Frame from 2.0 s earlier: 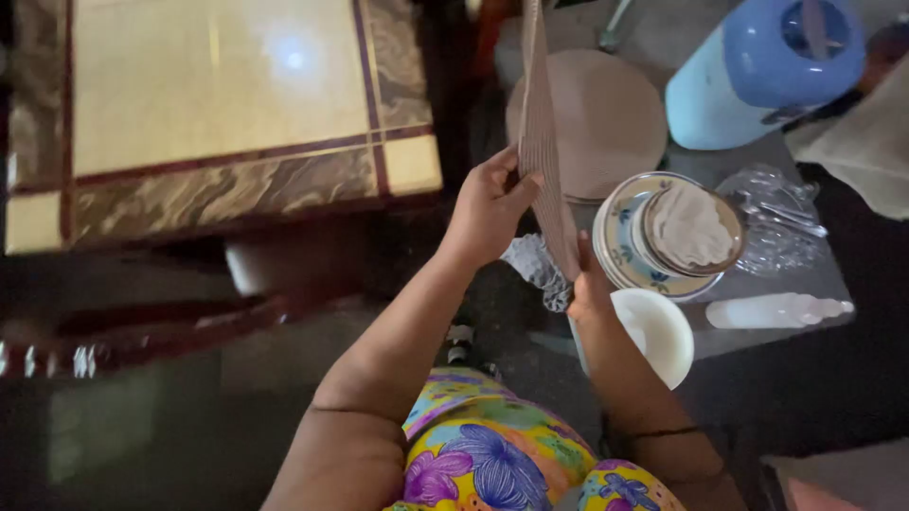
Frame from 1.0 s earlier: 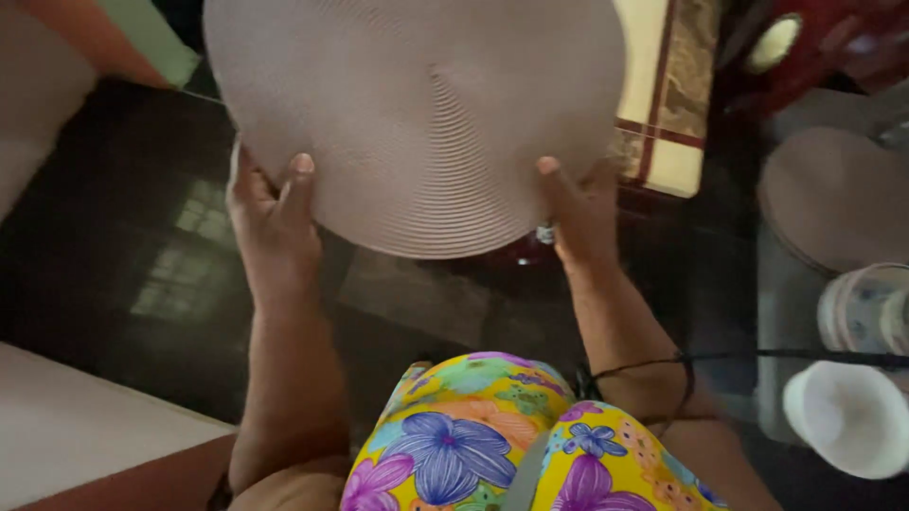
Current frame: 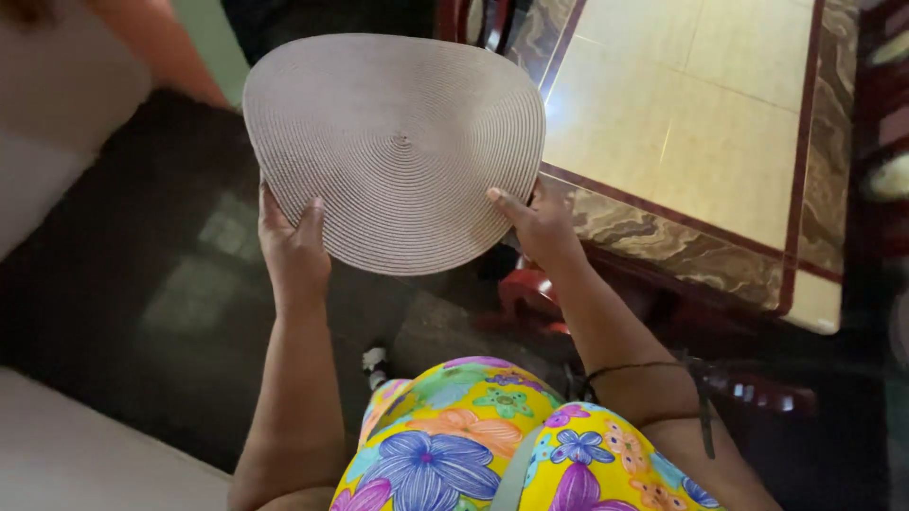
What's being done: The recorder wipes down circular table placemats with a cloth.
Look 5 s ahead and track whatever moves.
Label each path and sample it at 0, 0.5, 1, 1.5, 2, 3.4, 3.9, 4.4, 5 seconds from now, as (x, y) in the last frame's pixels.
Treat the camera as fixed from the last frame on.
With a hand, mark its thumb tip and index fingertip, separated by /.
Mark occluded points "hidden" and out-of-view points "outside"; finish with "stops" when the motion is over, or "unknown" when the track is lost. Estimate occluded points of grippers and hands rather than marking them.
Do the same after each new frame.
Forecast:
round woven taupe placemat: (399, 143) (434, 90) (538, 102) (555, 128) (567, 149) (564, 153) (567, 148) (566, 153) (564, 164)
blue-grey wiping cloth: (553, 283) (486, 228) (532, 195) (570, 169) (572, 154) (577, 102) (560, 86) (576, 83) (623, 134)
left hand: (316, 202)/(289, 160) (356, 100)/(342, 51) (469, 73)/(479, 37) (513, 97)/(528, 91) (513, 119)/(525, 90) (516, 161)/(544, 127) (520, 154)/(540, 125) (518, 159)/(538, 130) (495, 180)/(523, 154)
right hand: (496, 193)/(500, 180) (490, 167)/(497, 160) (556, 181)/(560, 183) (579, 164)/(592, 171) (581, 157)/(605, 160) (574, 111)/(576, 107) (558, 93)/(559, 98) (568, 82)/(568, 89) (611, 144)/(626, 136)

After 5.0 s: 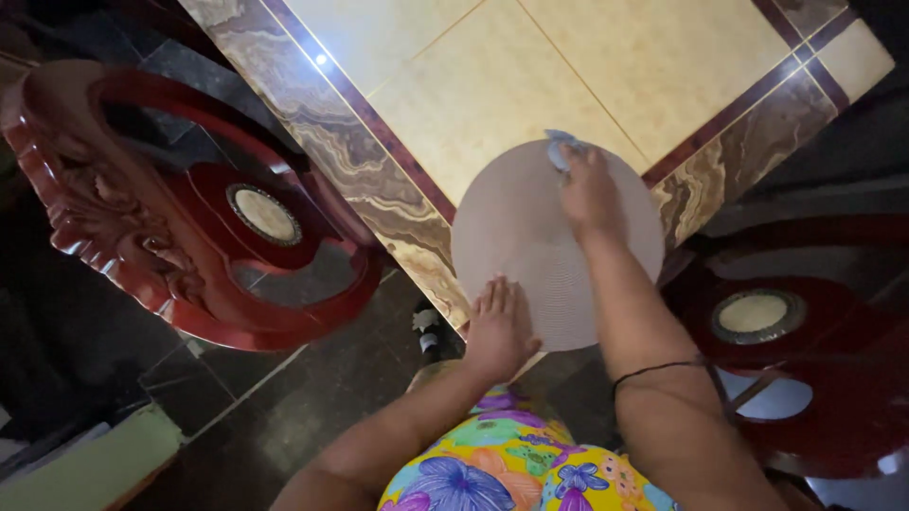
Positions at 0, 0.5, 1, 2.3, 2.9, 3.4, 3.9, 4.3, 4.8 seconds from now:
round woven taupe placemat: (555, 244) (541, 281) (540, 273) (538, 272) (533, 244) (552, 250) (547, 253) (546, 244) (543, 240)
blue-grey wiping cloth: (562, 149) (576, 170) (593, 174) (512, 189) (490, 200) (566, 163) (593, 173) (570, 162) (553, 145)
left hand: (537, 344)/(511, 282) (503, 287)/(477, 230) (505, 283)/(472, 231) (507, 294)/(474, 230) (507, 276)/(464, 220) (500, 309)/(476, 259) (507, 299)/(478, 232) (506, 294)/(474, 231) (507, 291)/(469, 229)
right hand: (568, 175)/(565, 145) (567, 192)/(573, 176) (594, 205)/(594, 178) (509, 225)/(507, 217) (511, 228)/(506, 215) (577, 177)/(573, 154) (586, 200)/(587, 177) (556, 191)/(555, 177) (560, 154)/(558, 161)

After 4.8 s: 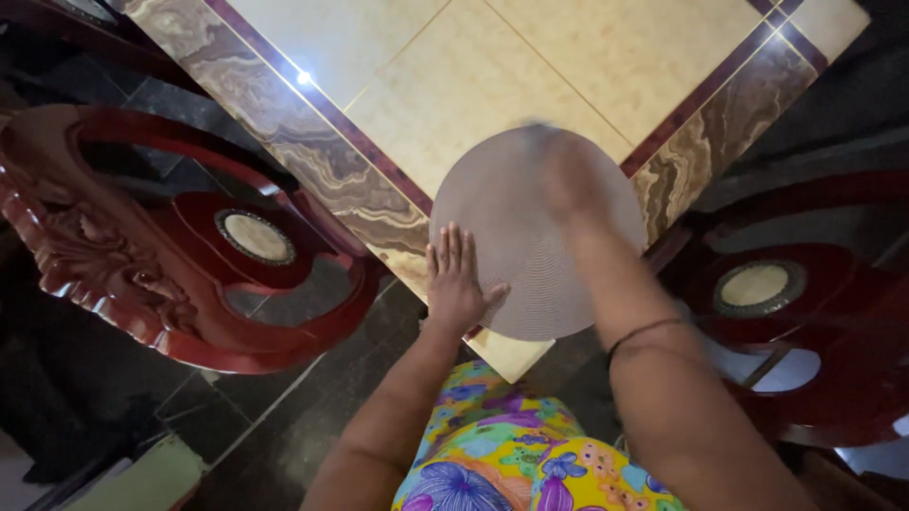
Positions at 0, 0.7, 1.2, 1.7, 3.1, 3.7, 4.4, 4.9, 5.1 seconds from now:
round woven taupe placemat: (537, 233) (533, 231) (536, 223) (540, 237) (536, 224) (538, 222) (545, 216) (556, 222) (558, 224)
blue-grey wiping cloth: (537, 138) (582, 165) (586, 178) (503, 196) (537, 111) (448, 187) (533, 158) (518, 174) (521, 174)
left hand: (506, 288)/(462, 230) (508, 285)/(464, 232) (514, 283)/(463, 237) (503, 290)/(475, 229) (514, 282)/(474, 228) (513, 282)/(475, 233) (531, 296)/(486, 247) (472, 205)/(454, 184) (470, 182)/(461, 183)
right hand: (545, 145)/(544, 152) (544, 196)/(548, 203) (601, 196)/(596, 176) (504, 214)/(506, 218) (532, 132)/(537, 131) (472, 212)/(470, 206) (526, 195)/(521, 158) (528, 197)/(519, 175) (529, 198)/(520, 176)

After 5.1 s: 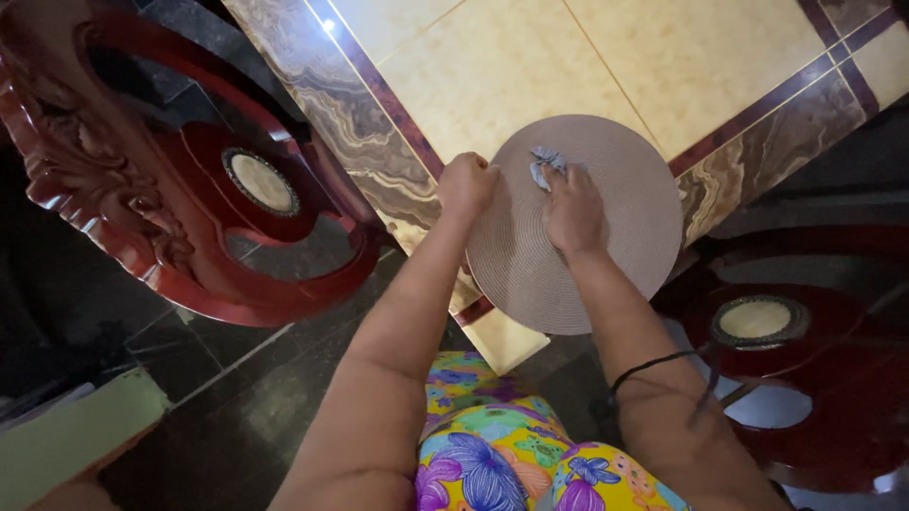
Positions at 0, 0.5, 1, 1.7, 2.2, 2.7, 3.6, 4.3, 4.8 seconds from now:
round woven taupe placemat: (574, 224) (573, 225) (568, 218) (568, 212) (569, 208) (567, 205) (568, 234) stops
blue-grey wiping cloth: (547, 166) (544, 167) (517, 166) (497, 141) (498, 138) (496, 205) (527, 214) (626, 143) (624, 116)
left hand: (492, 166)/(482, 165) (494, 160)/(490, 163) (482, 232)/(461, 193) (485, 236)/(459, 194) (488, 235)/(455, 194) (486, 238)/(454, 198) (506, 269)/(488, 209) stops
right hand: (550, 193)/(545, 169) (547, 195)/(545, 168) (522, 198)/(519, 168) (500, 164)/(503, 156) (506, 162)/(493, 137) (511, 220)/(512, 213) (539, 226)/(541, 222) (593, 168)/(602, 169) (610, 125)/(614, 124)

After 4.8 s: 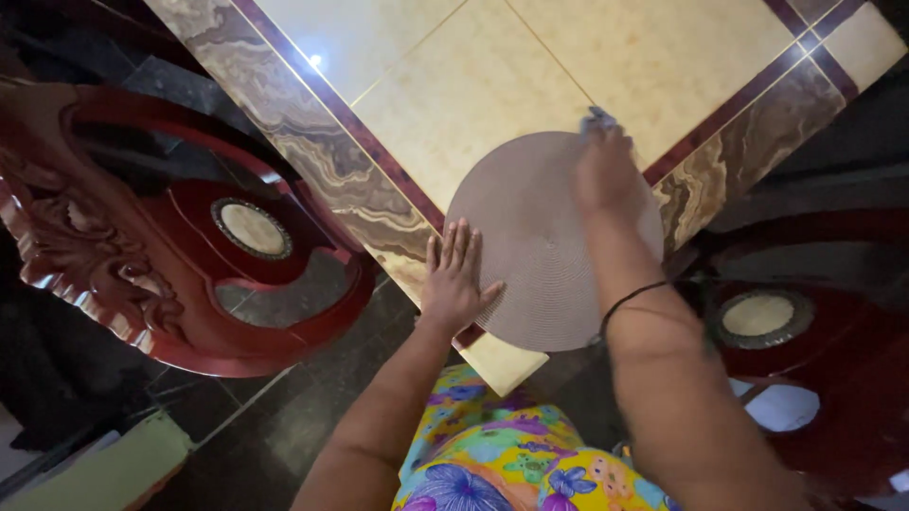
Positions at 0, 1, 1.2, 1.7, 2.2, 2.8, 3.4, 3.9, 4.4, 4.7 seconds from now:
round woven taupe placemat: (551, 241) (552, 231) (552, 228) (546, 226) (553, 235) (535, 223) (548, 218) (545, 214) stops
blue-grey wiping cloth: (599, 122) (594, 136) (485, 204) (496, 236) (588, 179) (533, 184) (587, 115) (565, 88) (605, 101) (484, 194)
left hand: (501, 282)/(474, 226) (501, 276)/(472, 222) (500, 276)/(472, 222) (498, 272)/(466, 219) (514, 331)/(489, 285) (506, 290)/(475, 234) (505, 266)/(487, 217) (500, 261)/(484, 218) (500, 258)/(482, 216) (495, 259)/(477, 217)
right hand: (587, 132)/(591, 130) (590, 170)/(586, 142) (495, 241)/(484, 216) (508, 260)/(512, 255) (597, 203)/(590, 177) (527, 209)/(534, 201) (591, 129)/(589, 114) (547, 132)/(544, 111) (572, 135)/(571, 117) (507, 210)/(505, 202)

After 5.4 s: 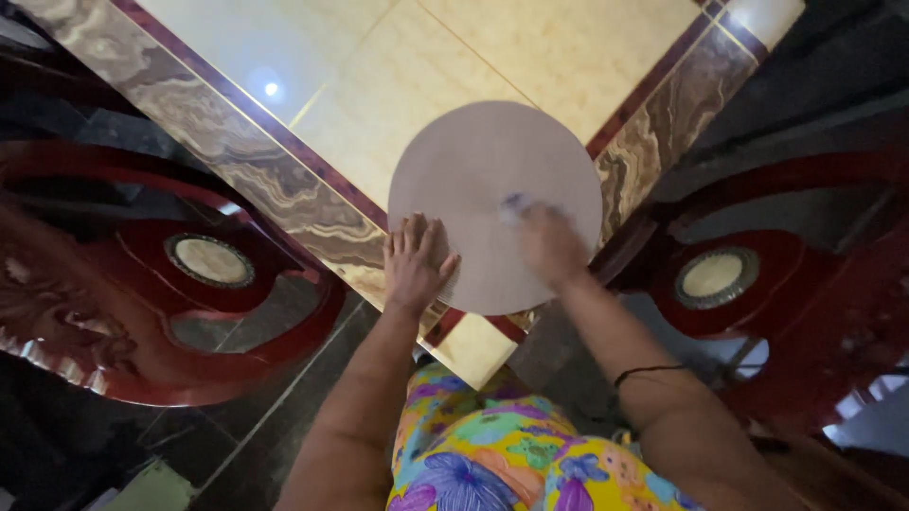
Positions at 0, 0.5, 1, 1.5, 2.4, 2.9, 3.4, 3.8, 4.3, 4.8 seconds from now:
round woven taupe placemat: (494, 207) (494, 204) (492, 202) (494, 200) (495, 198) (494, 204) (495, 200) (504, 201) (566, 148) (477, 216)
blue-grey wiping cloth: (517, 209) (451, 224) (494, 153) (544, 129) (398, 157) (565, 187) (505, 249) (531, 246) (664, 204) (595, 205)
left hand: (457, 257)/(435, 219) (456, 254)/(432, 215) (456, 254)/(431, 215) (458, 253)/(432, 208) (457, 252)/(431, 211) (458, 252)/(432, 209) (437, 248)/(392, 212) (429, 214)/(418, 210) (494, 218)/(517, 181) (472, 337)/(467, 283)
right hand: (525, 222)/(529, 217) (462, 235)/(460, 225) (496, 176)/(488, 156) (547, 150)/(540, 121) (417, 176)/(401, 166) (561, 214)/(561, 190) (510, 276)/(506, 246) (539, 267)/(530, 237) (682, 194)/(696, 165) (599, 201)/(609, 173)

